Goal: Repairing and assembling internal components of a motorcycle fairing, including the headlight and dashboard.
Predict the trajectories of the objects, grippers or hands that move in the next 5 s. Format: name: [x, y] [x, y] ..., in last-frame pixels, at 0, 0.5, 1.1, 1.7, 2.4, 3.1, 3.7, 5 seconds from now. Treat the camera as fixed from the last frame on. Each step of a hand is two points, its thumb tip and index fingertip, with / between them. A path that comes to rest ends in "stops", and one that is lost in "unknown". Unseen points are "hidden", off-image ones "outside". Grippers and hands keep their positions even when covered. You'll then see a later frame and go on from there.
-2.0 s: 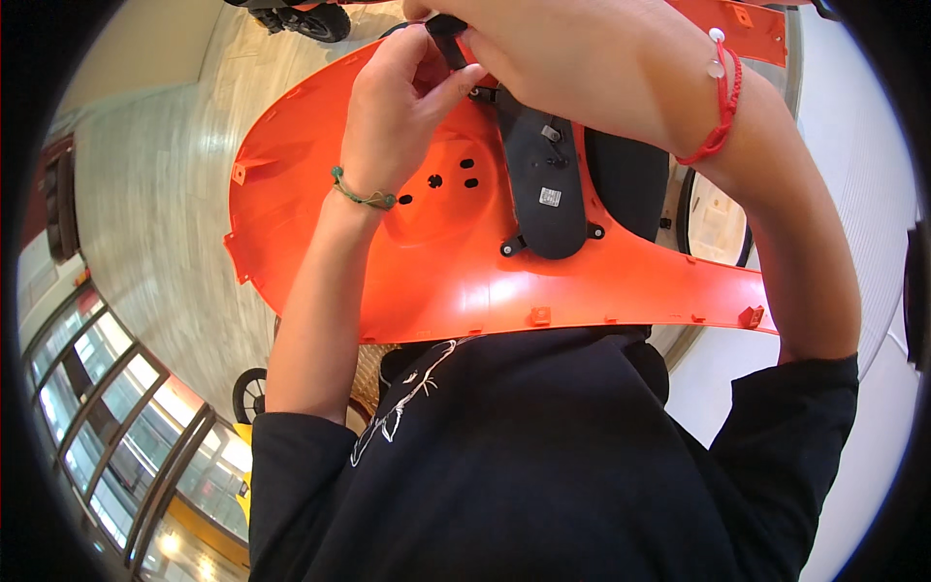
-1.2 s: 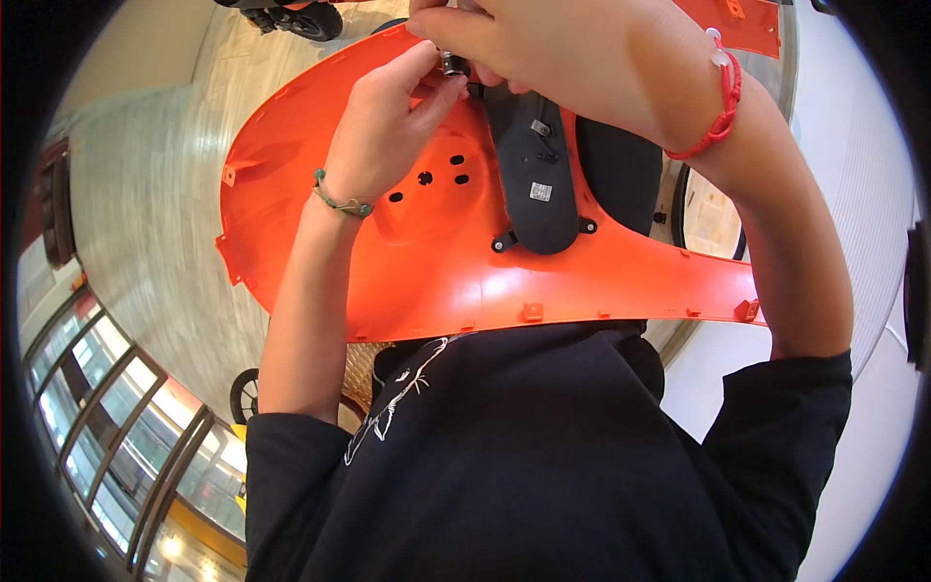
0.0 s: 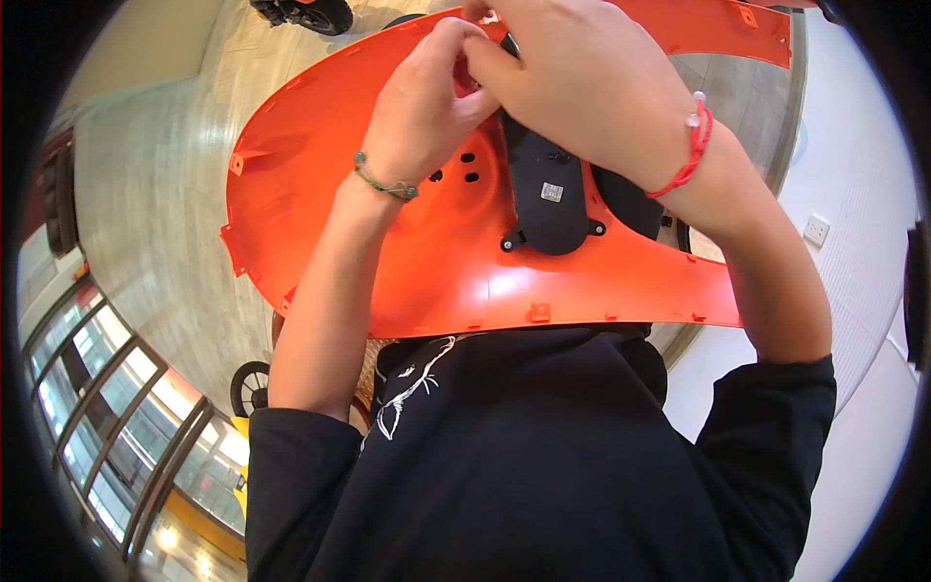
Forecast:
black L-shaped socket screwdriver: [509, 47] [532, 50] [525, 67] [523, 43] [498, 50] [527, 38] [659, 221] [511, 291]
left hand: [493, 79]/[475, 60] [485, 90]/[481, 73] [478, 94]/[475, 80] [493, 88]/[472, 81] [484, 89]/[483, 78] [491, 88]/[476, 78] [470, 165]/[471, 168] [476, 232]/[468, 241]
right hand: [483, 41]/[524, 48] [543, 50]/[528, 34] [474, 72]/[504, 58] [524, 58]/[500, 17] [531, 66]/[468, 36] [500, 53]/[496, 5] [741, 223]/[730, 143] [528, 345]/[490, 322]

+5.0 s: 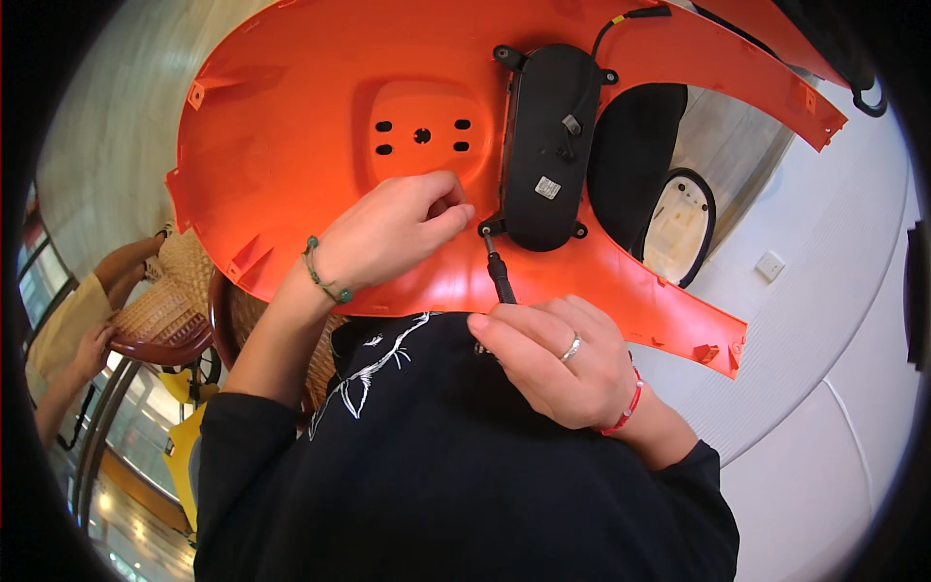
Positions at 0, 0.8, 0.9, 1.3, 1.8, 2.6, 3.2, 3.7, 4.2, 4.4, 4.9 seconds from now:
black L-shaped socket screwdriver: [503, 288] [487, 280] [487, 279] [479, 284] [471, 280] [473, 271] [491, 276] [494, 267] [480, 327] [496, 257] [491, 264]
left hand: [461, 209]/[447, 215] [441, 363]/[418, 324] [446, 356]/[425, 318] [433, 372]/[424, 324] [431, 353]/[392, 363] [428, 325]/[460, 288] [461, 313]/[477, 284] [463, 286]/[493, 249] [464, 284]/[495, 254] [463, 296]/[491, 268] [464, 307]/[487, 273]
right hand: [509, 344]/[482, 321] [461, 328]/[463, 283] [462, 329]/[464, 282] [468, 353]/[459, 327] [436, 354]/[441, 321] [457, 364]/[456, 343] [442, 364]/[453, 355] [450, 360]/[465, 353] [465, 333]/[483, 337] [462, 347]/[471, 351] [472, 376]/[457, 374]

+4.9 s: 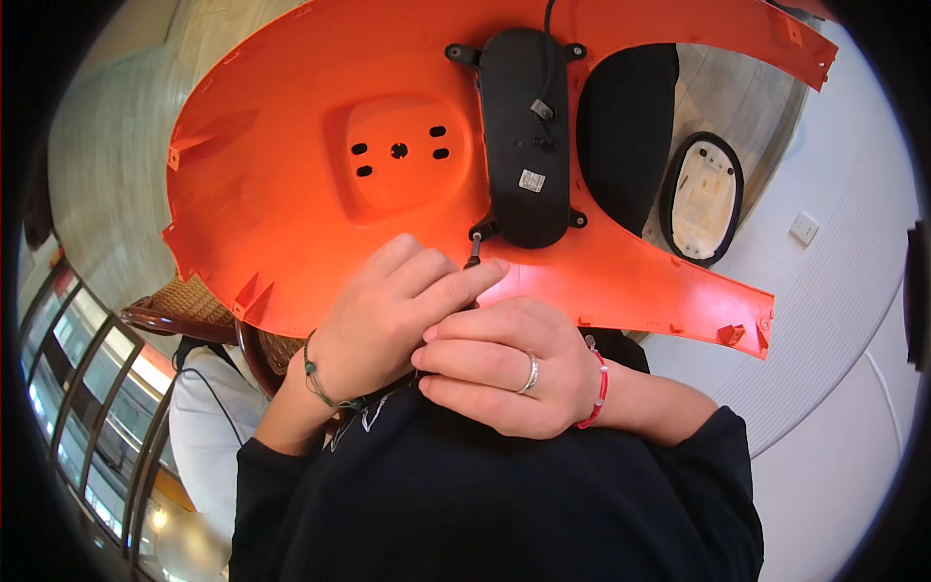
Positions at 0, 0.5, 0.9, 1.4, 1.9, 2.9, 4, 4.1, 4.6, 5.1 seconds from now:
black L-shaped socket screwdriver: [471, 268] [481, 270] [483, 274] [470, 276] [478, 277] [482, 285] [529, 322] [570, 313] [604, 272] [600, 267]
left hand: [456, 312]/[472, 276] [468, 317]/[485, 290] [468, 316]/[485, 282] [446, 298]/[466, 266] [462, 304]/[474, 282] [455, 303]/[475, 276] [466, 236]/[462, 231] [472, 237]/[461, 234] [445, 223]/[459, 228] [444, 227]/[466, 226]
right hand: [462, 380]/[438, 380] [464, 362]/[447, 364] [460, 369]/[444, 370] [441, 365]/[419, 361] [452, 362]/[436, 361] [462, 365]/[440, 367] [507, 400]/[507, 409] [545, 387]/[543, 387] [592, 309]/[604, 310] [590, 306]/[601, 301]

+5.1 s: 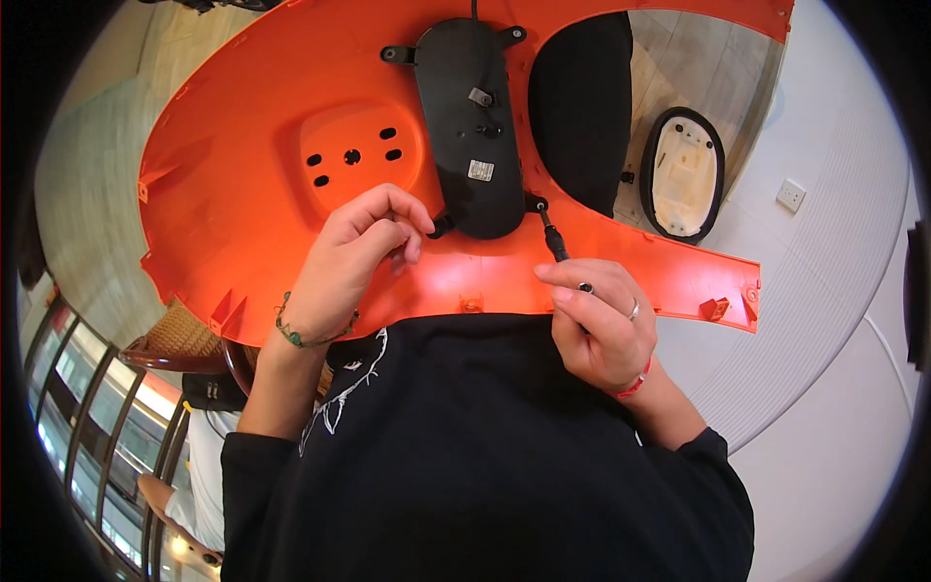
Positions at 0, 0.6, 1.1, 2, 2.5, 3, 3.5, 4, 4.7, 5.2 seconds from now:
black L-shaped socket screwdriver: [559, 252] [566, 275] [570, 272] [567, 263] [554, 255] [575, 280] [565, 275] [570, 280] [577, 288] [566, 280]
left hand: [400, 228]/[421, 226] [417, 230]/[436, 234] [429, 237]/[441, 241] [533, 311]/[546, 294] [528, 286]/[545, 252] [530, 261]/[556, 230] [532, 270]/[576, 228] [546, 242]/[545, 232] [538, 269]/[566, 239] [538, 282]/[564, 242]
right hand: [555, 293]/[559, 287] [551, 313]/[587, 271] [561, 300]/[600, 262] [561, 317]/[557, 321] [559, 329]/[560, 327] [608, 297]/[624, 252] [560, 322]/[551, 282] [587, 298]/[585, 276] [560, 315]/[603, 269] [552, 334]/[566, 288]

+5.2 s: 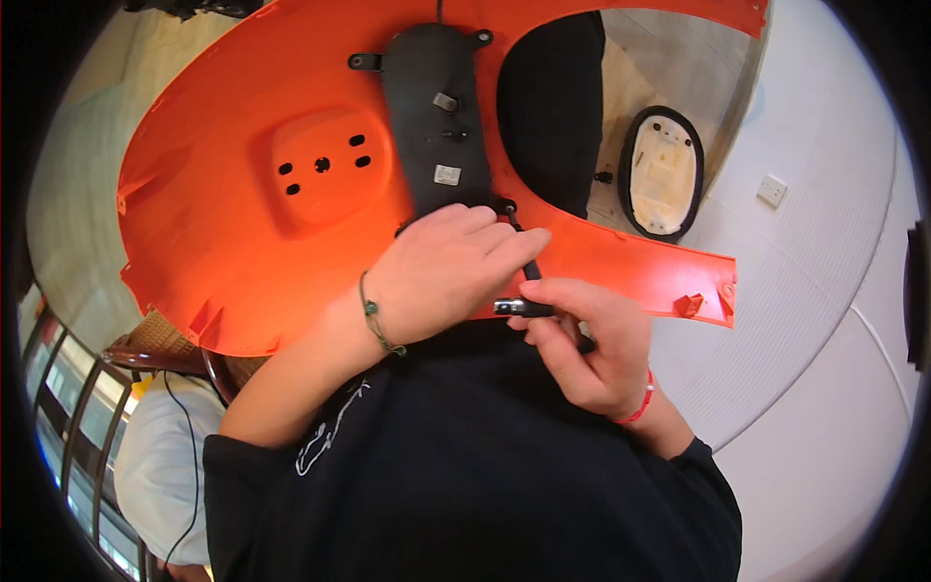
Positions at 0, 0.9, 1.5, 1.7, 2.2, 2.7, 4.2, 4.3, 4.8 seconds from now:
black L-shaped socket screwdriver: [534, 278] [548, 281] [543, 288] [541, 291] [539, 297] [541, 291] [538, 305] [527, 304] [501, 287]
left hand: [508, 281]/[532, 241] [520, 282]/[544, 249] [518, 293]/[542, 257] [507, 284]/[535, 246] [512, 281]/[541, 252] [505, 289]/[536, 258] [516, 285]/[531, 255] [510, 272]/[520, 247] [482, 267]/[492, 255]
right hand: [520, 332]/[531, 286] [528, 316]/[559, 276] [502, 343]/[531, 301] [504, 342]/[525, 296] [513, 327]/[543, 278] [512, 324]/[532, 299] [519, 314]/[534, 280] [503, 316]/[520, 280] [488, 326]/[509, 290]

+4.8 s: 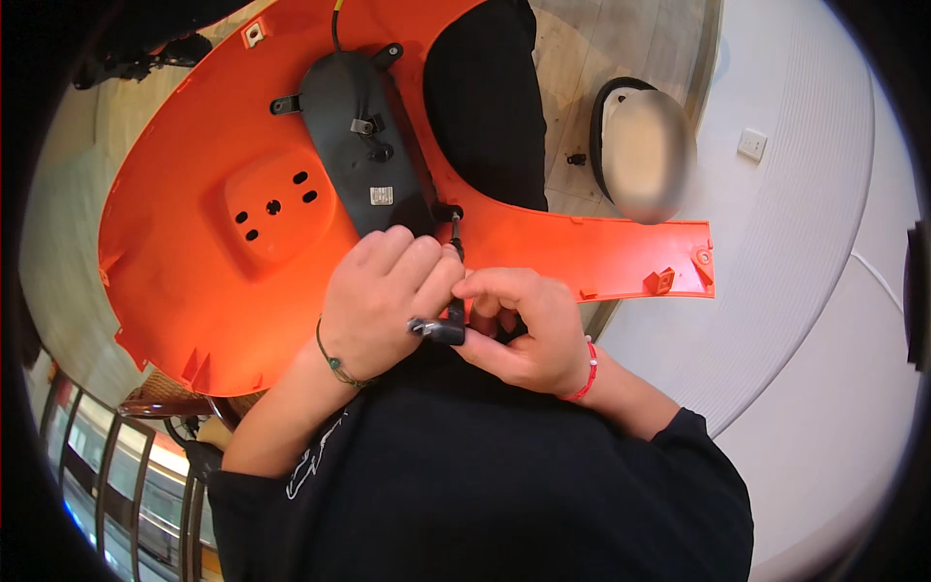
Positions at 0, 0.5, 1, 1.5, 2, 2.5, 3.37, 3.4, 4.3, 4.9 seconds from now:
black L-shaped socket screwdriver: [457, 298] [468, 282] [489, 285] [553, 258] [458, 25] [444, 14] [409, 9] [405, 8] [400, 27] [380, 38]
left hand: [439, 279]/[444, 267] [428, 233]/[433, 215] [447, 231]/[449, 227] [438, 220]/[438, 207] [333, 198]/[347, 196] [350, 190]/[371, 180] [342, 188]/[359, 175] [342, 188]/[359, 175] unknown
right hand: [450, 338]/[461, 301] [457, 320]/[470, 303] [472, 318]/[487, 299] [560, 292]/[611, 249] [475, 28]/[482, 6] [466, 13]/outside [425, 5]/outside [421, 7]/outside outside [376, 16]/outside

